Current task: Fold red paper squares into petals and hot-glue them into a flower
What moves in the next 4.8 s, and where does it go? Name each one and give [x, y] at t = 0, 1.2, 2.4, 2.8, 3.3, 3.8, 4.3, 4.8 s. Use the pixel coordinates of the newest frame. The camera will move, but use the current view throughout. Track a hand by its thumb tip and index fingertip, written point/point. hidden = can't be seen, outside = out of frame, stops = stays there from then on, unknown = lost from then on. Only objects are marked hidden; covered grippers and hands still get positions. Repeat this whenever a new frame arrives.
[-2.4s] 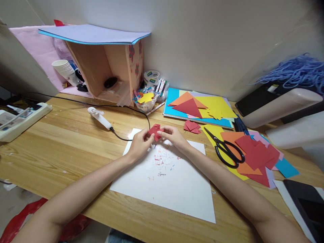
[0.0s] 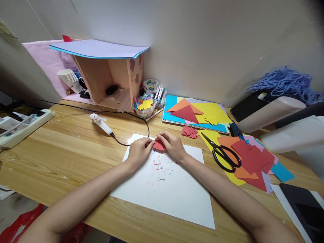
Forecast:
left hand: [154, 143]/[155, 145] [157, 142]/[155, 142] [156, 142]/[159, 143] [156, 144]/[157, 145] [150, 135]/[151, 137] [156, 141]/[160, 143] [156, 141]/[160, 144] [156, 144]/[160, 147]
right hand: [160, 137]/[156, 138] [162, 139]/[159, 140] [161, 142]/[160, 141] [159, 143]/[160, 143] [160, 142]/[159, 142] [160, 143]/[156, 142] [159, 143]/[156, 142] [158, 145]/[157, 144]

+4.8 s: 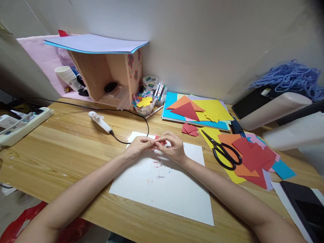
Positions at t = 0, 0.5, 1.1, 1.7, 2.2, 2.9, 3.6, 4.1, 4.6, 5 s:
left hand: [155, 142]/[159, 145] [155, 140]/[159, 142] [156, 140]/[160, 142] [153, 136]/[158, 137] [152, 134]/[159, 136] [158, 138]/[161, 139] [140, 93]/[139, 96] [146, 96]/[148, 98] [162, 146]/[164, 135] [162, 143]/[162, 137]
right hand: [157, 143]/[156, 142] [159, 141]/[159, 141] [158, 141]/[159, 141] [159, 139]/[158, 139] [160, 137]/[161, 138] [161, 134]/[160, 136] [168, 127]/[163, 128] [162, 148]/[161, 139] [181, 122]/[179, 118] [193, 114]/[194, 109]

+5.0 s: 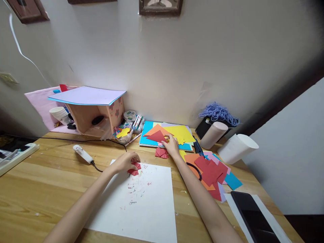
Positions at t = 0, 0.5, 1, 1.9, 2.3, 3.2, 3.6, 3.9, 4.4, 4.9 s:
folded red paper petal: [135, 168] [133, 158] [136, 156] [142, 151] stops
red paper square: [157, 136] [154, 132] [140, 152] [144, 161] [144, 162] [146, 163] [145, 168] [145, 167] [145, 165] [145, 164]
left hand: [137, 168]/[138, 163] [135, 156]/[133, 155] [136, 148]/[142, 151] [137, 158]/[144, 158] [143, 162]/[143, 160] [143, 161]/[144, 161] [144, 168]/[144, 171] [143, 164]/[141, 171] stops
right hand: [163, 141]/[164, 136] [162, 137]/[161, 136] [151, 152]/[145, 153] [150, 160]/[155, 163] [149, 161]/[154, 161] [151, 159]/[156, 163] [150, 163]/[154, 165] [149, 162]/[151, 164] [144, 166]/[144, 173] [144, 166]/[144, 169]

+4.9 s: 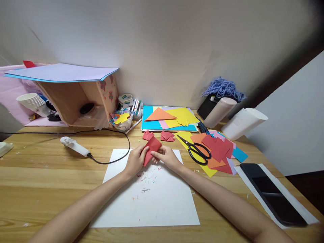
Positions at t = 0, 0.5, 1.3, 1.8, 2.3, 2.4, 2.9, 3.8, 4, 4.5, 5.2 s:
red paper square: [151, 150] [151, 150] [152, 151] [153, 155] [151, 149] [151, 149] [150, 146] [152, 156] stops
left hand: [148, 148]/[149, 155] [149, 147]/[150, 153] [150, 148]/[150, 155] [153, 150]/[154, 159] [150, 148]/[150, 156] [150, 149]/[149, 157] [149, 148]/[149, 159] [150, 149]/[149, 152] stops
right hand: [152, 151]/[152, 154] [155, 147]/[154, 150] [158, 143]/[158, 153] [160, 142]/[158, 153] [155, 148]/[156, 157] [155, 148]/[158, 157] [156, 146]/[156, 153] [156, 146]/[156, 149] [158, 144]/[157, 147] [155, 151]/[156, 153] [155, 150]/[154, 152]

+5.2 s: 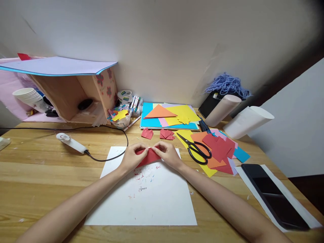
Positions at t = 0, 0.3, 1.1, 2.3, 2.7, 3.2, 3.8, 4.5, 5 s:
red paper square: [149, 156] [151, 152] [151, 152] [151, 142] [146, 145] [149, 146] [149, 147] stops
left hand: [148, 149]/[149, 152] [145, 148]/[145, 152] [142, 148]/[143, 151] [147, 150]/[144, 153] [141, 143]/[139, 149] [142, 143]/[141, 138] [146, 147]/[149, 143] [147, 146]/[150, 146] [150, 149]/[151, 148]
right hand: [153, 148]/[153, 151] [157, 145]/[156, 147] [158, 144]/[157, 146] [156, 147]/[157, 135] [156, 152]/[153, 141] [161, 148]/[158, 150] [158, 151]/[155, 152] [157, 147]/[158, 149] [158, 145]/[160, 141]

